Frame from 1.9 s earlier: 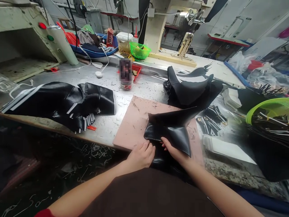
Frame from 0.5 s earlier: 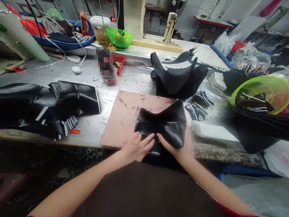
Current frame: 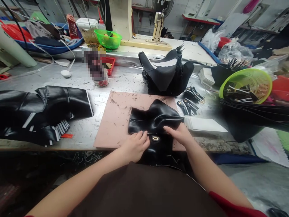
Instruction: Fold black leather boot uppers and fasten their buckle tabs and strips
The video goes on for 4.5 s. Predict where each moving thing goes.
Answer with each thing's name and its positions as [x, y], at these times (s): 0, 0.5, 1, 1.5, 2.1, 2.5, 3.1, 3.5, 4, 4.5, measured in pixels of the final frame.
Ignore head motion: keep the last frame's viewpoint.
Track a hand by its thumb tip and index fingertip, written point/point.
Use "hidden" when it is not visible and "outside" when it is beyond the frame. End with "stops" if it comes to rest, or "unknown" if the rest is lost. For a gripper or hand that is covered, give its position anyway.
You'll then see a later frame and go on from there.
black leather boot shaft panel: [154, 119] [156, 118] [156, 117] [156, 117] [156, 116] [157, 117] [165, 111] [147, 114] [151, 110] [151, 110]
black leather boot upper with buckle: [158, 153] [162, 153] [162, 152] [161, 151] [162, 155] [157, 152] [156, 150] [166, 142] [163, 148] [163, 148]
white reinforcement strip: [205, 124] [205, 124] [205, 124] [205, 124] [205, 124] [205, 124] [205, 124] [201, 125] [159, 120] [157, 127]
left hand: [143, 147]/[148, 138] [149, 145]/[154, 141] [154, 144]/[158, 142] [153, 143]/[158, 141] [157, 144]/[161, 141] [140, 141]/[142, 135] [150, 100]/[150, 100] [152, 151]/[150, 149] [155, 121]/[153, 117] [145, 124]/[143, 119]
right hand: [164, 127]/[165, 126] [165, 129]/[165, 125] [167, 130]/[166, 124] [170, 131]/[172, 129] [175, 139]/[170, 135] [178, 140]/[170, 134] [202, 124]/[198, 121] [208, 132]/[208, 133] [164, 124]/[159, 120] [171, 131]/[173, 124]

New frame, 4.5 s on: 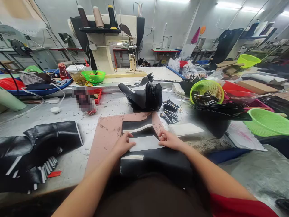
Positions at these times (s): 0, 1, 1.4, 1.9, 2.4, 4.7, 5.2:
black leather boot upper with taped edges: [23, 146] [23, 146] [23, 146] [23, 146] [23, 146] [13, 162] [9, 166]
white reinforcement strip: [145, 143] [145, 144] [143, 145] [144, 149] [145, 146] hidden hidden
left hand: [135, 143]/[132, 138] [136, 148]/[145, 147] [124, 154]/[133, 152] [125, 157]/[131, 154] [124, 155]/[130, 154] [39, 155]/[44, 147] [62, 152]/[72, 143]
right hand: [159, 144]/[160, 137] [160, 146]/[147, 146] [153, 143]/[149, 147] [134, 144]/[130, 144] [163, 144]/[167, 144] unknown

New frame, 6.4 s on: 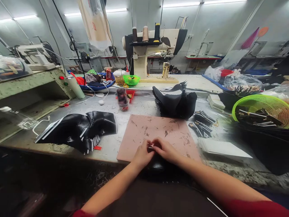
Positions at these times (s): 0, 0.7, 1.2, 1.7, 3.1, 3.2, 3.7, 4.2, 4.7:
black leather boot upper with taped edges: [158, 168] [157, 166] [157, 168] [167, 165] [172, 166] [172, 166] [174, 167] stops
left hand: [153, 151]/[151, 145] [151, 148]/[152, 150] [151, 149]/[154, 152] [148, 148]/[147, 150] [174, 144]/[172, 146] [174, 145]/[173, 146] [171, 147]/[174, 148] [173, 149]/[173, 149] [172, 149]/[169, 147]
right hand: [155, 148]/[152, 145] [153, 146]/[153, 149] [155, 148]/[154, 151] [183, 142]/[183, 147] [177, 145]/[175, 146] [177, 144]/[175, 146] [175, 144]/[175, 146] [175, 146]/[174, 149] [204, 145]/[204, 150]

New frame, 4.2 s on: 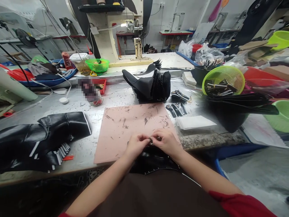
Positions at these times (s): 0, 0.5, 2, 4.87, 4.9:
black leather boot upper with taped edges: [153, 160] [155, 160] [155, 157] [145, 163] [145, 163]
left hand: [151, 140]/[150, 140] [150, 140]/[147, 139] [150, 140]/[148, 140] [131, 158]/[134, 152] [131, 158]/[134, 152]
right hand: [152, 137]/[152, 140] [178, 129]/[179, 134] [166, 145]/[162, 142] [129, 137]/[134, 144] [131, 137]/[135, 143]

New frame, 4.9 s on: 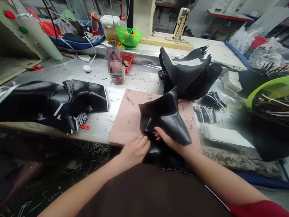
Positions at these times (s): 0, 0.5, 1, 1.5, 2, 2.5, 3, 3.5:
black leather boot upper with taped edges: [159, 156] [160, 153] [160, 153] [161, 153] [170, 155] [173, 154] stops
black leather boot shaft panel: [163, 116] [169, 122] [168, 121] [169, 121] [171, 120] [172, 117] [170, 119] [170, 118]
left hand: [145, 146]/[149, 141] [145, 147]/[148, 141] [144, 146]/[148, 142] [145, 145]/[148, 141] [158, 146]/[163, 140] [159, 145]/[164, 140] [168, 145]/[169, 142] [172, 143]/[173, 143]
right hand: [153, 126]/[155, 134] [157, 130]/[159, 136] [159, 130]/[164, 135] [168, 132]/[185, 115] [174, 135]/[178, 128] [181, 129]/[184, 126] [181, 131]/[181, 128] [186, 132]/[189, 130]

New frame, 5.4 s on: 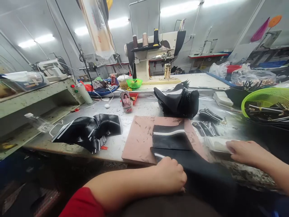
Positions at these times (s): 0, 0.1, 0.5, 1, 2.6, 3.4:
black leather boot upper with taped edges: [199, 172] [201, 173] [187, 170] [187, 170] [187, 170] [192, 173]
black leather boot shaft panel: [171, 137] [172, 138] [171, 131] [171, 131] [171, 131] [171, 135]
white reinforcement strip: [221, 145] [222, 144] [187, 128] [181, 148] [178, 152] [179, 151]
left hand: [186, 178]/[179, 172] [187, 182]/[179, 173] [177, 138]/[176, 134] [168, 145]/[165, 140] [152, 153]/[164, 154] [152, 153]/[162, 155]
right hand: [236, 156]/[237, 155] [236, 155]/[238, 154] [194, 131]/[193, 129] [196, 153]/[195, 145] [173, 147]/[166, 148] [225, 173]/[233, 178]

